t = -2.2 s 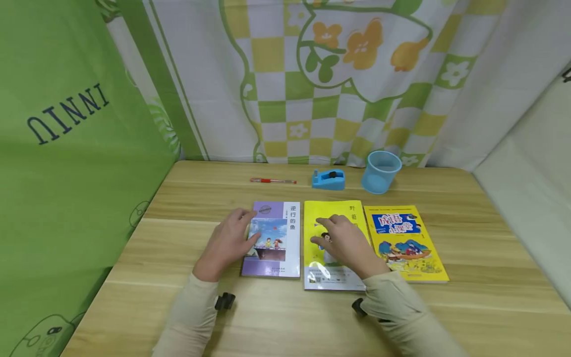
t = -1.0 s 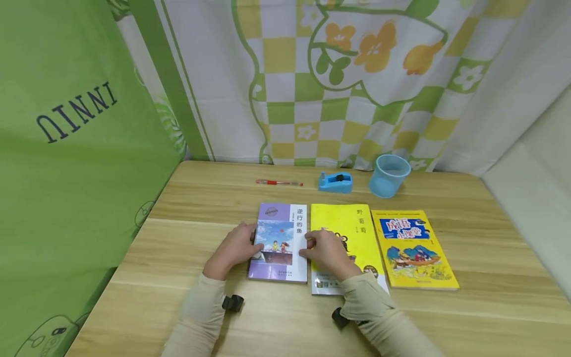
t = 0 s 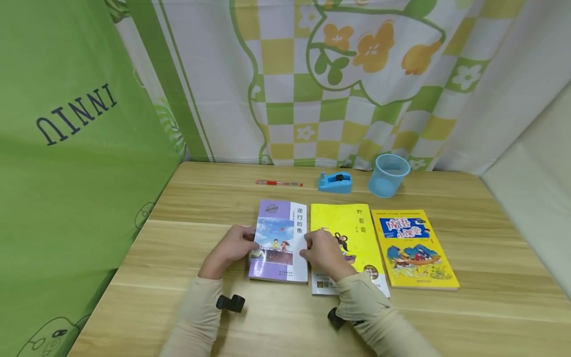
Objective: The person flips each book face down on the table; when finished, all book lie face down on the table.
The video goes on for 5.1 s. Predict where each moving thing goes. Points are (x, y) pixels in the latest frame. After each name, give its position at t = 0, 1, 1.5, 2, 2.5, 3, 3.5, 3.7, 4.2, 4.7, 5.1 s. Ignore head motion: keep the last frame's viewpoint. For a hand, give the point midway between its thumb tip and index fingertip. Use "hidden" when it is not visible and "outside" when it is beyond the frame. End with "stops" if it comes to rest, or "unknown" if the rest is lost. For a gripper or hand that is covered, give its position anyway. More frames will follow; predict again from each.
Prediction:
purple book: (279, 240) (276, 235) (284, 233) (287, 233) (285, 233) (285, 234) (287, 234) (288, 233) (296, 233) (304, 234) (308, 235)
left hand: (263, 237) (262, 223) (277, 219) (284, 219) (283, 219) (284, 219) (283, 220) (287, 220) (298, 222) (307, 229) (308, 234)
right hand: (308, 251) (299, 246) (299, 249) (295, 248) (294, 212) (285, 208) (286, 208) (289, 208) (298, 208) (312, 209) (319, 211)

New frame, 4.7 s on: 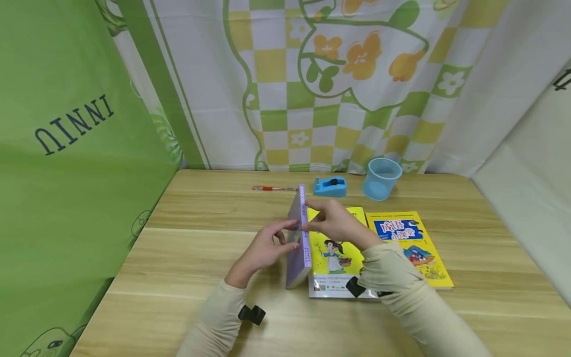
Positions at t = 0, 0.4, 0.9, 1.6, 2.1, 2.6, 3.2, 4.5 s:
purple book: (299, 237) (303, 238) (304, 243) (275, 246) stops
left hand: (302, 233) (304, 237) (307, 240) (284, 245) (283, 246) (283, 247) (286, 239) (314, 234)
right hand: (306, 212) (314, 214) (320, 223) (302, 236) (300, 243) (303, 250) (332, 229) (369, 229)

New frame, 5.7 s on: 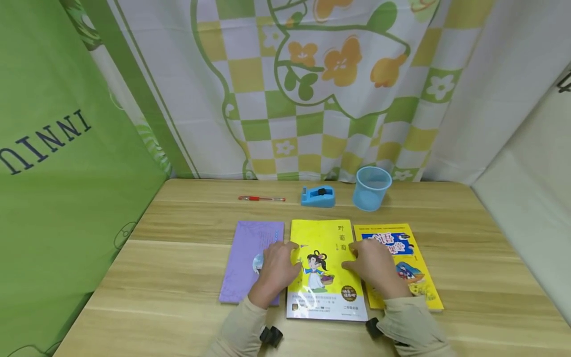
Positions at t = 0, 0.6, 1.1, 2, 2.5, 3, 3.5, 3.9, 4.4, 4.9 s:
large yellow book with white band: (325, 268) (324, 267) (320, 263) (316, 260) (317, 261) (318, 262) (321, 265) (321, 266) (330, 264) (334, 265)
left hand: (302, 255) (296, 250) (295, 238) (312, 237) (316, 237) (316, 237) (321, 239) (322, 240) (329, 249) (332, 250)
right hand: (349, 258) (348, 258) (342, 253) (322, 251) (326, 249) (321, 233) (319, 235) (320, 235) (335, 232) (350, 233)

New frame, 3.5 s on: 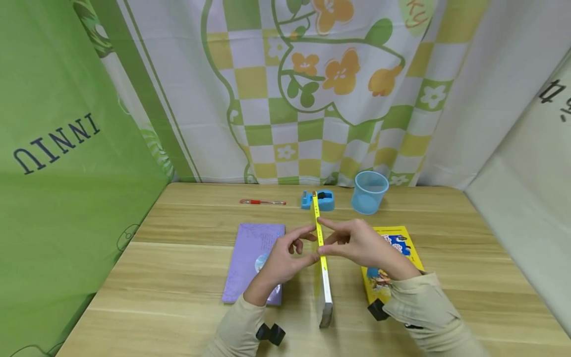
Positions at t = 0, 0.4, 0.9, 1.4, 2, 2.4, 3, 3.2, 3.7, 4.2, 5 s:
large yellow book with white band: (323, 263) (324, 263) (331, 262) (335, 263) (326, 265) (324, 267) (320, 269) stops
left hand: (322, 239) (323, 240) (330, 249) (332, 250) (324, 262) (314, 266) (311, 266) (311, 266) (311, 267) (315, 264) (360, 264)
right hand: (321, 235) (322, 235) (336, 232) (350, 233) (357, 247) (354, 257) (350, 261) (349, 263) (349, 268) (355, 265) (401, 250)

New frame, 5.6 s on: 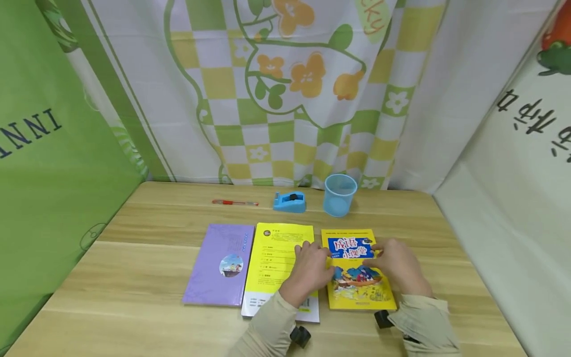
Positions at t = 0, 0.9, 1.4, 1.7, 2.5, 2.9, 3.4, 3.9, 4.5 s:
small yellow book with blue title: (356, 268) (355, 269) (356, 267) (359, 266) (346, 267) (343, 265) (339, 264) (340, 265) (351, 266)
left hand: (337, 262) (337, 266) (336, 254) (337, 248) (339, 245) (343, 243) (342, 241) (342, 243) (346, 263)
right hand: (371, 256) (371, 257) (368, 254) (362, 252) (346, 245) (348, 240) (346, 239) (351, 235) (367, 241)

